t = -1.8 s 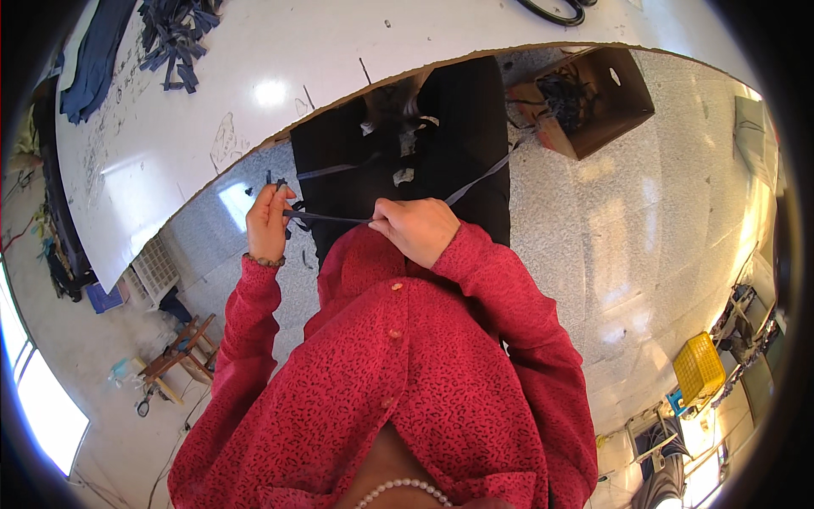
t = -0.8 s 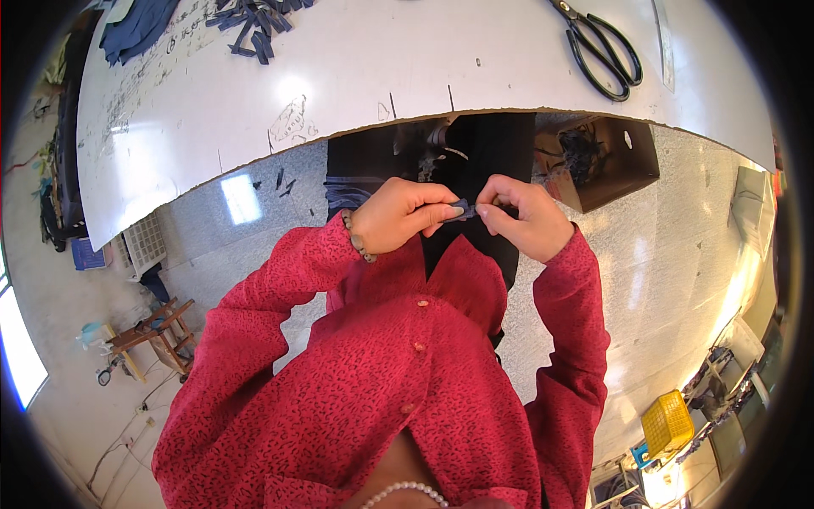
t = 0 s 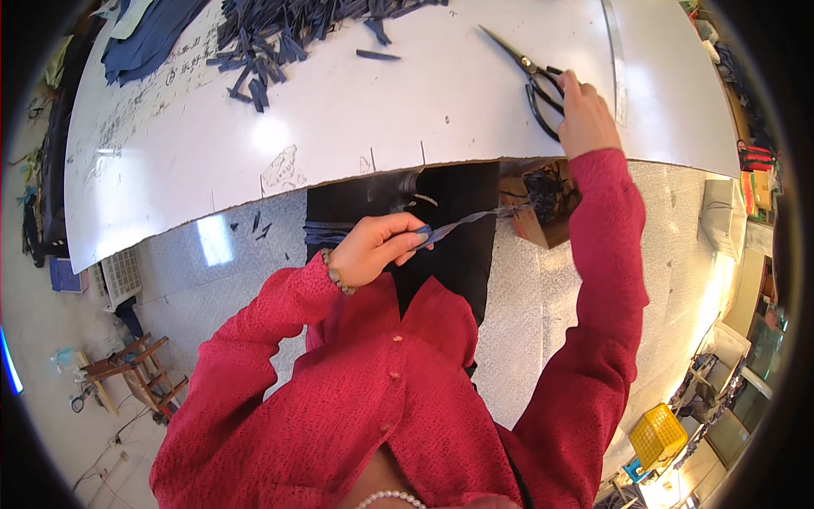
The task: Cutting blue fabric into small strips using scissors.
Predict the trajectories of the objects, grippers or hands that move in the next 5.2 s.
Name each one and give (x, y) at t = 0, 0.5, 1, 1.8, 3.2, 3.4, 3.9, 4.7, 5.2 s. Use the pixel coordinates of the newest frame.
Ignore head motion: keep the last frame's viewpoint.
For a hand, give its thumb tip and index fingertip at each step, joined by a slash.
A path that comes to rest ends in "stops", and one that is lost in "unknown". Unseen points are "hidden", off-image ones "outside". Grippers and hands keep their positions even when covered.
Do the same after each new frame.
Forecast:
black-handled scissors: (537, 76) (506, 261) (467, 292) (473, 297) (484, 245) (505, 249) (540, 244) (483, 237) (518, 206)
bundle of long blue fabric strips: (417, 237) (419, 223) (428, 232) (436, 242) (438, 243) (435, 236) (436, 221) (435, 206) (425, 212)
single long blue fabric strip: (468, 219) (463, 212) (477, 214) (481, 221) (463, 236) (456, 254) (483, 226) (466, 213) (464, 219)
left hand: (415, 240)/(422, 247) (419, 226)/(425, 233) (424, 232)/(430, 236) (431, 243)/(446, 227) (433, 245)/(445, 246) (431, 235)/(443, 232) (432, 218)/(440, 215) (437, 206)/(449, 206) (424, 201)/(437, 201)
right hand: (574, 113)/(568, 86) (492, 297)/(500, 253) (477, 319)/(459, 291) (479, 321)/(467, 297) (454, 261)/(476, 236) (471, 261)/(498, 237) (499, 253)/(529, 231) (450, 237)/(479, 225) (490, 217)/(519, 197)

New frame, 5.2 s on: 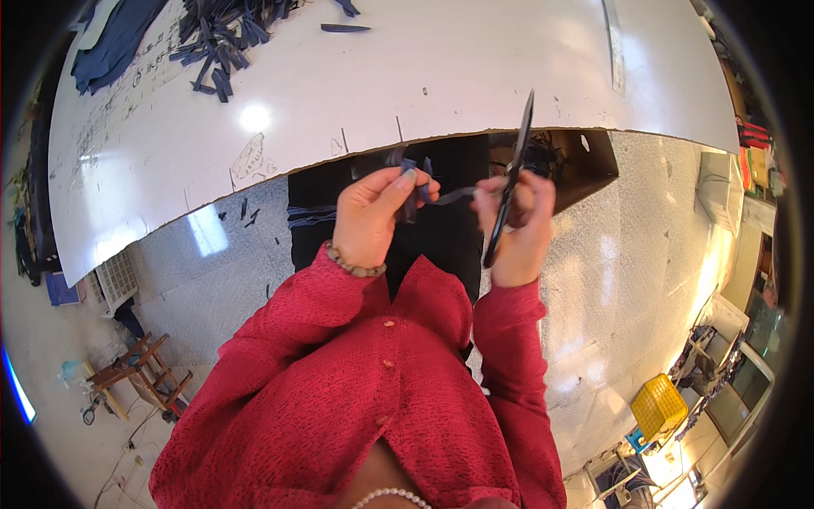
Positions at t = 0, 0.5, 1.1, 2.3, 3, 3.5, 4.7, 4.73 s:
black-handled scissors: (511, 181) (557, 71) (559, 57) stops
bundle of long blue fabric strips: (410, 191) (402, 197) (447, 201) (452, 193) (458, 198) (450, 190) (399, 164) (400, 163)
single long blue fabric strip: (453, 196) (460, 191) (460, 194) hidden hidden hidden (475, 220) (476, 219)
left hand: (407, 179)/(423, 177) (399, 187)/(416, 184) (435, 202)/(449, 198) (444, 203)/(452, 191) (448, 211)/(451, 195) (444, 208)/(450, 186) (392, 160)/(412, 168) (391, 158)/(413, 167)
right hand: (482, 194)/(513, 171) (571, 95)/(580, 67) (472, 194)/(470, 189) (457, 204)/(463, 198) (460, 204)/(467, 194) (454, 196)/(462, 189) (413, 225)/(415, 226) (414, 230)/(415, 229)

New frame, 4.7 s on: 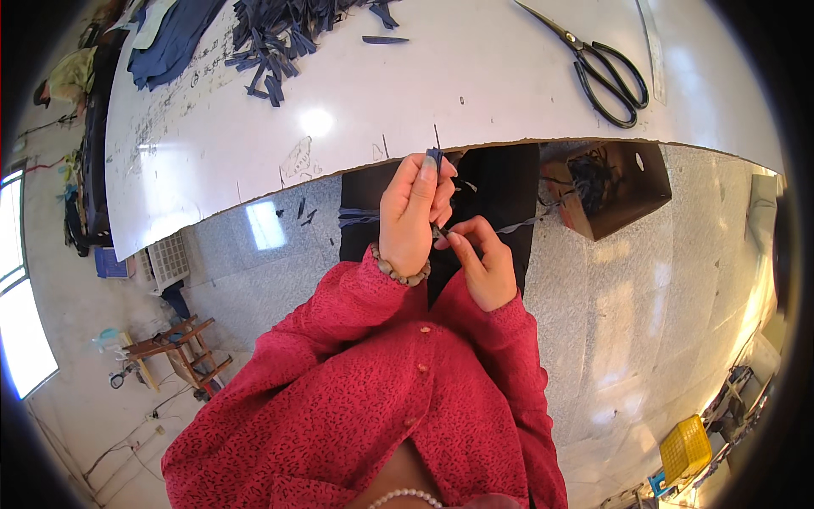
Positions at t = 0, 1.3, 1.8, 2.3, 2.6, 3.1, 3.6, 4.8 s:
bundle of long blue fabric strips: (434, 168) (186, 233) (168, 253) (176, 256) (197, 265) (292, 249) (401, 244) (287, 245)
single long blue fabric strip: (511, 228) (411, 231) (385, 231) (393, 234) (405, 224) (422, 214) (505, 245) (413, 246)
left hand: (426, 163)/(447, 173) (121, 207)/(130, 204) (115, 227)/(124, 223) (121, 233)/(130, 229) (140, 233)/(149, 228) (267, 233)/(277, 230) (396, 240)/(398, 237) (259, 230)/(262, 232)
right hand: (451, 236)/(453, 236) (495, 234)/(499, 233) (510, 224)/(514, 226) (512, 227)/(517, 230) (506, 228)/(511, 229) (506, 238)/(513, 238) (421, 270)/(430, 265) (469, 247)/(476, 245)

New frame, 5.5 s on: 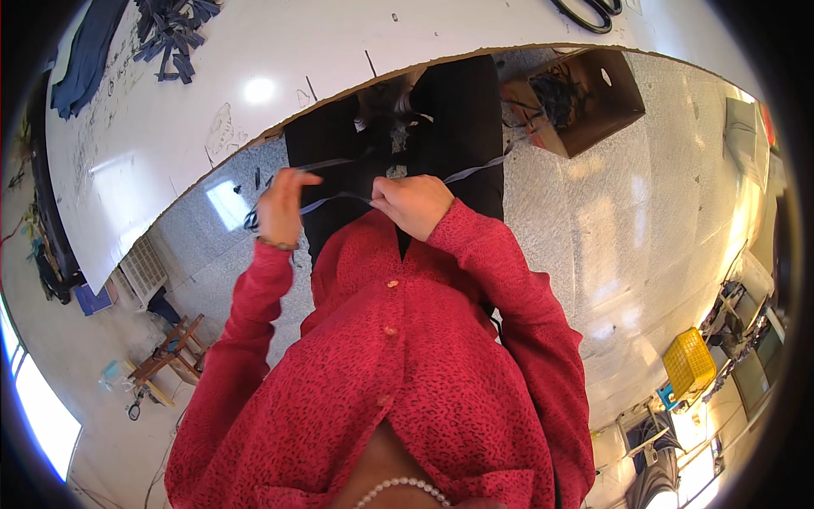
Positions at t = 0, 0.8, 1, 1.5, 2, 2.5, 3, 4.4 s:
black-handled scissors: (585, 9) (585, 9) (585, 9) (585, 9) (585, 9) (585, 9) (564, 11) (467, 234)
bundle of long blue fabric strips: (265, 210) (269, 197) (252, 210) (316, 178) (421, 178) (400, 160) (389, 141) (426, 157)
single long blue fabric strip: (471, 171) (364, 185) (368, 187) (393, 180) (438, 179) (462, 142) (447, 130) (474, 129)
left hand: (290, 183)/(302, 179) (249, 180)/(254, 183) (228, 195)/(232, 196) (314, 164)/(322, 162) (418, 173)/(418, 180) (395, 153)/(398, 167) (388, 132)/(394, 148) (420, 150)/(426, 153)
right hand: (378, 204)/(387, 196) (417, 182)/(425, 178) unknown

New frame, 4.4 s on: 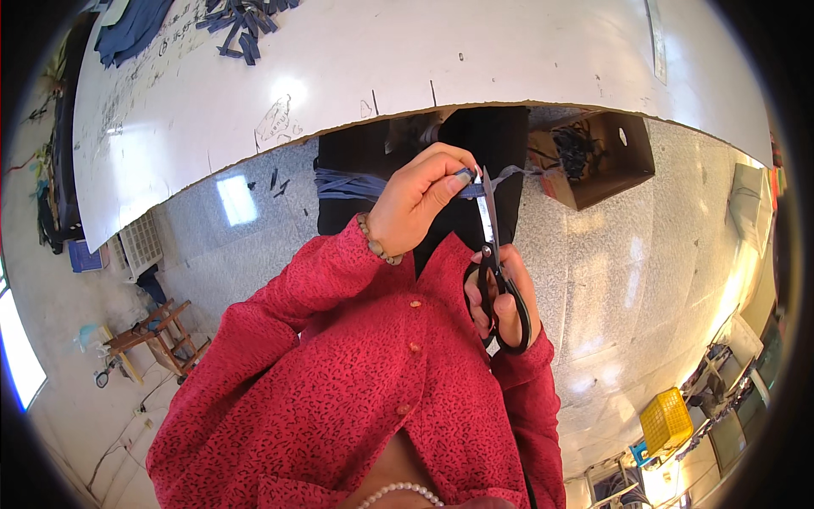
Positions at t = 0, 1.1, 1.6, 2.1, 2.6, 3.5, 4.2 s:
black-handled scissors: (493, 261) (518, 258) (552, 28) outside stops
bundle of long blue fabric strips: (466, 187) (488, 191) (474, 161) (522, 61) (592, 61) (587, 76) (609, 58)
single long blue fabric strip: (511, 171) hidden (519, 186) (587, 118) (631, 55) (652, 68) (633, 32)
metal ruler: (658, 38) (658, 38) (658, 38) (658, 38) (658, 38) (668, 24) (657, 17)
left hand: (462, 180)/(465, 184) (483, 171)/(487, 189) (470, 130)/(477, 162) (519, 19)/(535, 46) outside/(623, 14) (618, 6)/(626, 25) outside/(640, 4)
right hand: (511, 304)/(479, 262) (531, 307)/(505, 255) (575, 58)/(589, 38) (605, 147)/(605, 155) (648, 49)/(663, 62) (669, 90)/(672, 90) (655, 90)/(665, 94)

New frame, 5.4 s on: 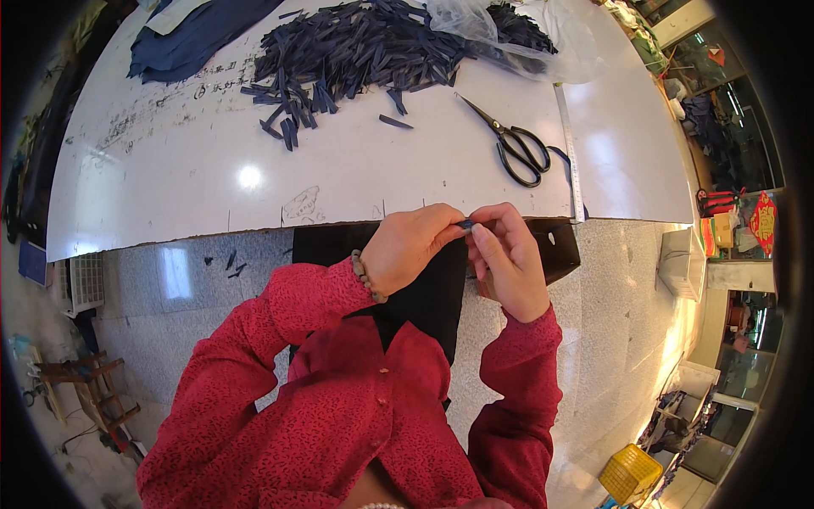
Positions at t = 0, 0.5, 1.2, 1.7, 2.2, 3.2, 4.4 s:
black-handled scissors: (507, 140) (507, 140) (507, 140) (507, 140) (507, 140) (507, 140) (433, 263)
bundle of long blue fabric strips: (466, 225) (462, 256) (453, 250) (428, 241) (411, 225) (395, 212) (387, 214)
left hand: (458, 231)/(458, 221) (457, 262)/(453, 252) (453, 256)/(454, 255) (404, 243)/(407, 236) (387, 228)/(383, 230) (372, 210)/(362, 221) (365, 212)/(358, 223)
right hand: (478, 231)/(475, 222) (468, 252)/(467, 257) (465, 253)/(469, 250) (461, 231)/(465, 234) (449, 220)/(451, 224) (528, 171)/(537, 165) (441, 283)/(433, 265)

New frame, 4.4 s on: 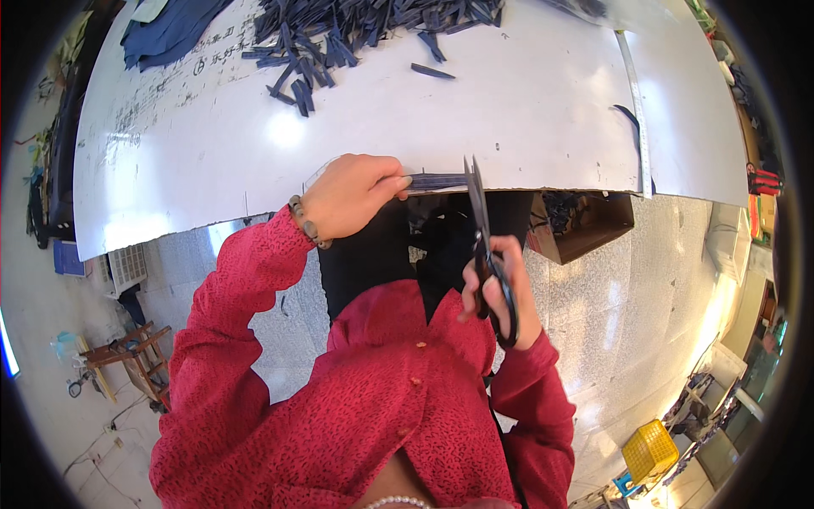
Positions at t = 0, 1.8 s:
black-handled scissors: (485, 252) (448, 252)
right hand: (492, 277)/(483, 244) (433, 261)/(450, 256)

